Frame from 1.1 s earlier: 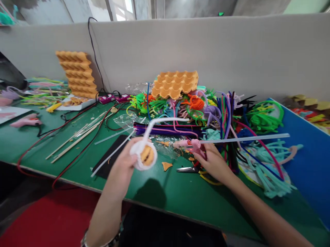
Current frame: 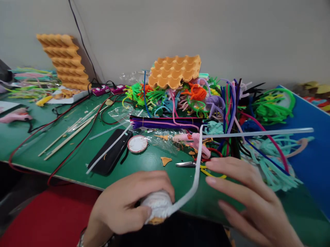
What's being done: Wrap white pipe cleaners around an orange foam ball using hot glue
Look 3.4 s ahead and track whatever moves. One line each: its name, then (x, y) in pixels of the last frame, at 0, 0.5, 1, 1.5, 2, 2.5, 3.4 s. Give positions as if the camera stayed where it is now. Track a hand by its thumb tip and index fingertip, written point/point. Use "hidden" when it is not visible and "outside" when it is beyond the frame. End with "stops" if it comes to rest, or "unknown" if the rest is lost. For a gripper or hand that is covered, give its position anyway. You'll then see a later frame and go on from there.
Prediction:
orange foam ball wrapped in white pipe cleaner: (156, 207) (163, 199) (148, 189) (174, 176) (178, 175) (183, 175) (185, 178)
left hand: (171, 211)/(175, 210) (175, 210)/(180, 203) (150, 198)/(163, 185) (169, 179)/(183, 167) (175, 180)/(187, 168) (178, 182)/(189, 170) (180, 183)/(190, 171)
right hand: (222, 198)/(207, 187) (198, 230)/(188, 228) unknown

